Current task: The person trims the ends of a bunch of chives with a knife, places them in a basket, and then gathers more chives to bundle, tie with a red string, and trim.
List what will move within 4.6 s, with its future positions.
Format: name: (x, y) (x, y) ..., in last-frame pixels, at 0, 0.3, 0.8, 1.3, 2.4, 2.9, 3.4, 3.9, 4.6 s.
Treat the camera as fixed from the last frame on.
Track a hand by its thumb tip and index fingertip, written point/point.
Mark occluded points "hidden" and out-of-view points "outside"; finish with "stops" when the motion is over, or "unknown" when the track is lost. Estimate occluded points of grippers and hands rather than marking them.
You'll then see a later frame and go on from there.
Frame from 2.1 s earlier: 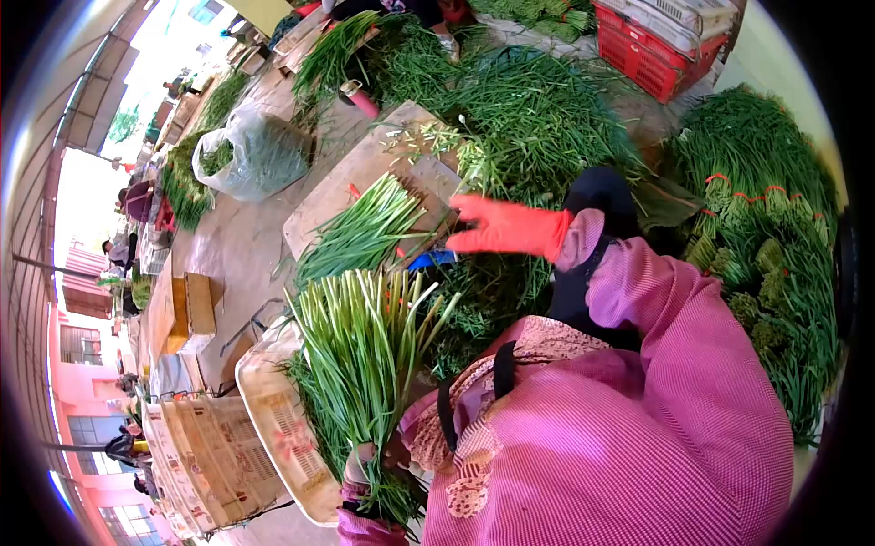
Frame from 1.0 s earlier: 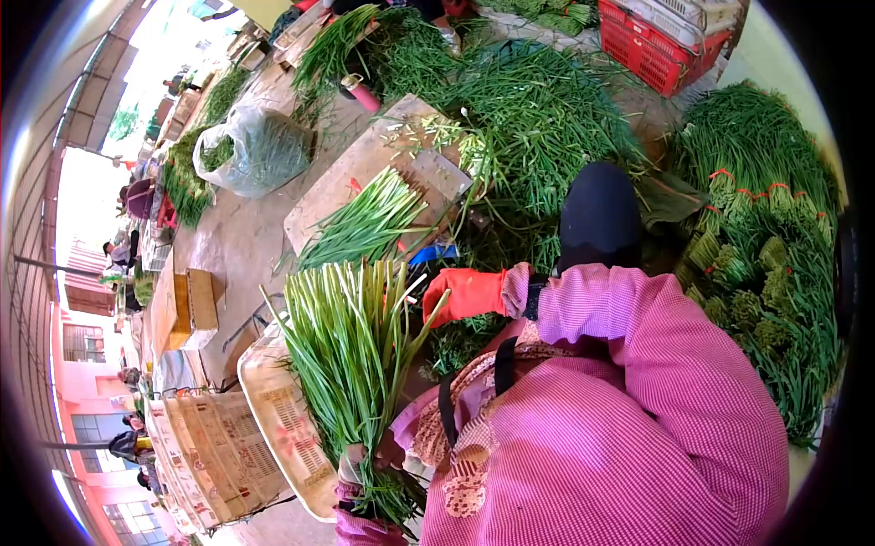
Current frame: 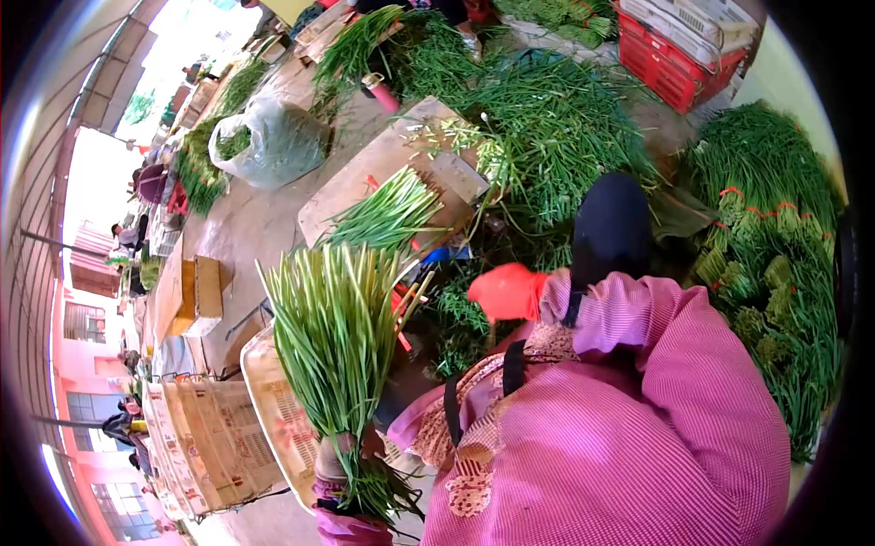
bunch of green chives: (338, 352) (358, 341) (450, 363) (450, 373) (447, 356) (451, 366) (447, 356) (443, 356) (454, 352)
left hand: (351, 438)/(364, 431) (377, 418)/(379, 395) (446, 430)/(405, 404) (365, 473)/(342, 440) (414, 366)/(439, 360) (421, 371)/(435, 363) (403, 366)/(437, 352) (399, 368)/(436, 353) (436, 373)/(440, 356)
right hand: (479, 301)/(480, 299) (420, 304)/(396, 348) (444, 300)/(418, 343) (448, 294)/(421, 336) (426, 196)/(424, 217) (413, 338)/(443, 329) (474, 169)/(481, 163) (437, 276)/(440, 272) (418, 221)/(428, 214)

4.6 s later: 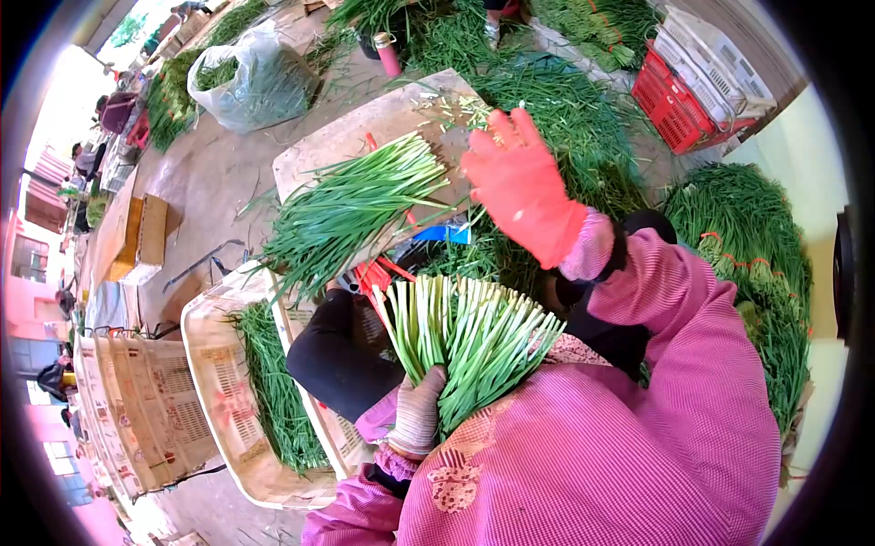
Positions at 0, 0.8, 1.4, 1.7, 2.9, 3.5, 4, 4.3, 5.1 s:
bunch of green chives: (462, 344) (458, 368) (461, 368) (465, 351) (465, 348) (465, 352) (465, 350) (463, 355) (464, 348)
right hand: (467, 191)/(478, 187) (444, 338)/(429, 302) (439, 326)/(438, 318) (472, 213)/(470, 203) (506, 229)/(520, 221) (495, 336)/(485, 307) (540, 202)/(551, 195) (473, 337)/(498, 305) (509, 201)/(516, 198)

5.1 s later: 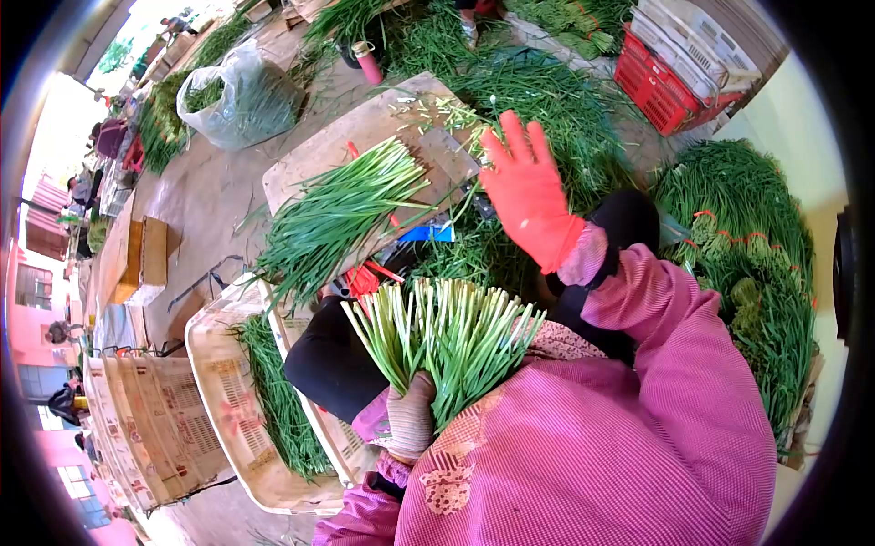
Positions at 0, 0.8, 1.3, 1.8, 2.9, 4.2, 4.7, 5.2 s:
right hand: (477, 195)/(484, 191) (458, 323)/(459, 318) (463, 258)/(465, 238) (451, 258)/(446, 227) (440, 280)/(440, 268) (463, 283)/(464, 279) (469, 322)/(474, 304) (506, 192)/(513, 189)

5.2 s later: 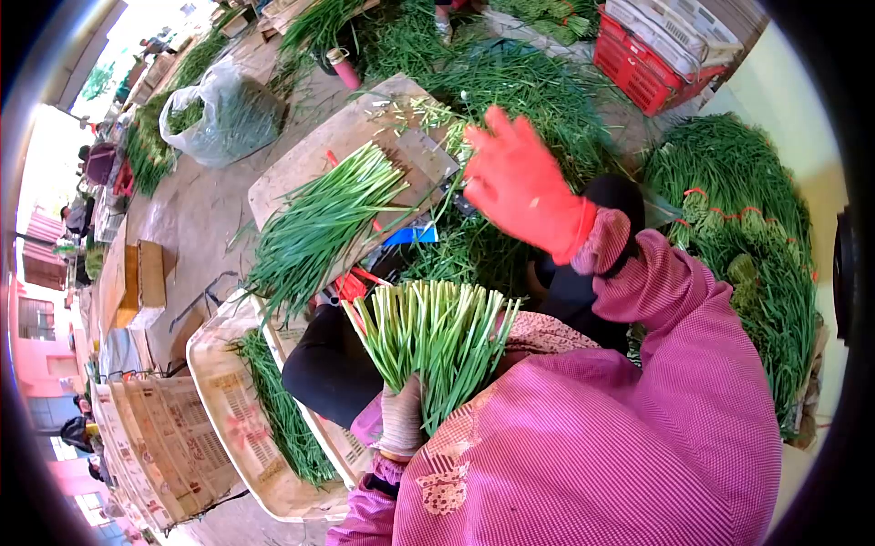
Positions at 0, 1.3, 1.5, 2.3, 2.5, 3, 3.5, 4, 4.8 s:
left hand: (415, 368)/(414, 353) (414, 370)/(409, 352) (412, 374)/(406, 355) (412, 376)/(404, 357) (411, 376)/(404, 357) (410, 380)/(402, 361) (403, 378)/(397, 360) (404, 379)/(394, 359) (409, 377)/(403, 358)
right hand: (475, 190)/(482, 186) (450, 238)/(456, 223) (442, 290)/(444, 280) (455, 292)/(458, 281) (468, 222)/(474, 213) (449, 309)/(466, 298) (478, 208)/(478, 213) (433, 284)/(445, 281) (450, 282)/(445, 287)

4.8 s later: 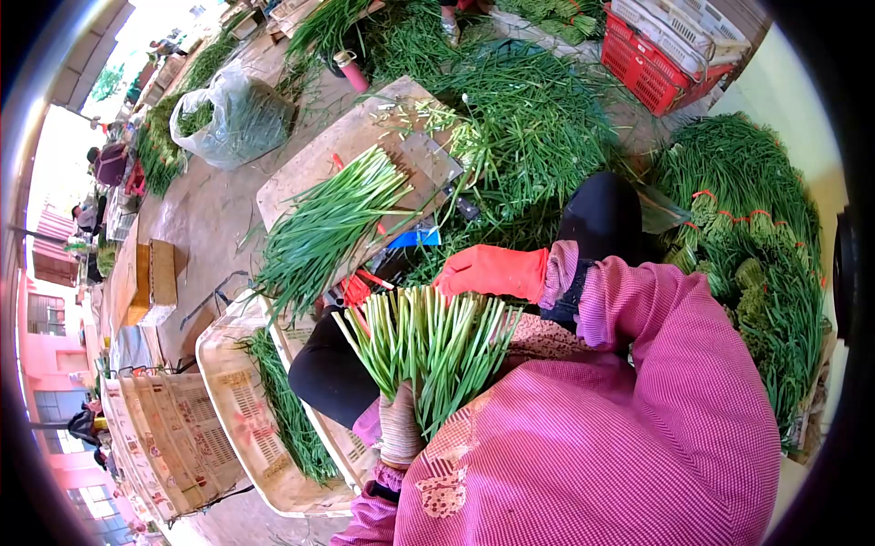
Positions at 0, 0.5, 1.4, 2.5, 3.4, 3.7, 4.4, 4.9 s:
left hand: (406, 379)/(402, 360) (400, 376)/(407, 362) (403, 382)/(398, 348) (415, 377)/(418, 359) (405, 376)/(419, 360) (404, 372)/(419, 357) (400, 376)/(420, 365) (397, 378)/(416, 367)
right hand: (447, 286)/(443, 292) (447, 292)/(438, 286) (468, 318)/(440, 274) (418, 312)/(417, 296) (431, 237)/(437, 234) (440, 290)/(463, 277) (492, 152)/(498, 143) (438, 333)/(444, 303)

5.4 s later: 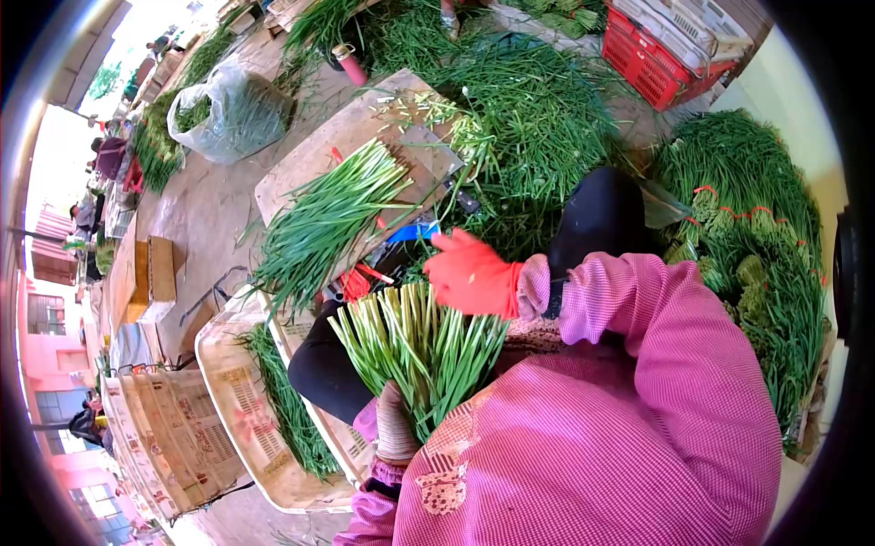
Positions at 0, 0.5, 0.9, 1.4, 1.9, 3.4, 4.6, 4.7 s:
bunch of green chives: (421, 355) (423, 350) (425, 349) (427, 348) (426, 348) (428, 347) (403, 365) (408, 367)
left hand: (391, 376)/(414, 358) (393, 371)/(414, 355) (391, 371)/(414, 355) (396, 371)/(422, 357) (404, 371)/(424, 361) (414, 368)/(430, 357) (405, 396)/(400, 368) (409, 404)/(398, 373)
right hand: (444, 294)/(449, 285) (435, 262)/(438, 250) (466, 277)/(479, 268) (496, 323)/(507, 305) (496, 327)/(498, 325) (499, 334)/(495, 321) (392, 317)/(378, 287) (395, 318)/(371, 299)

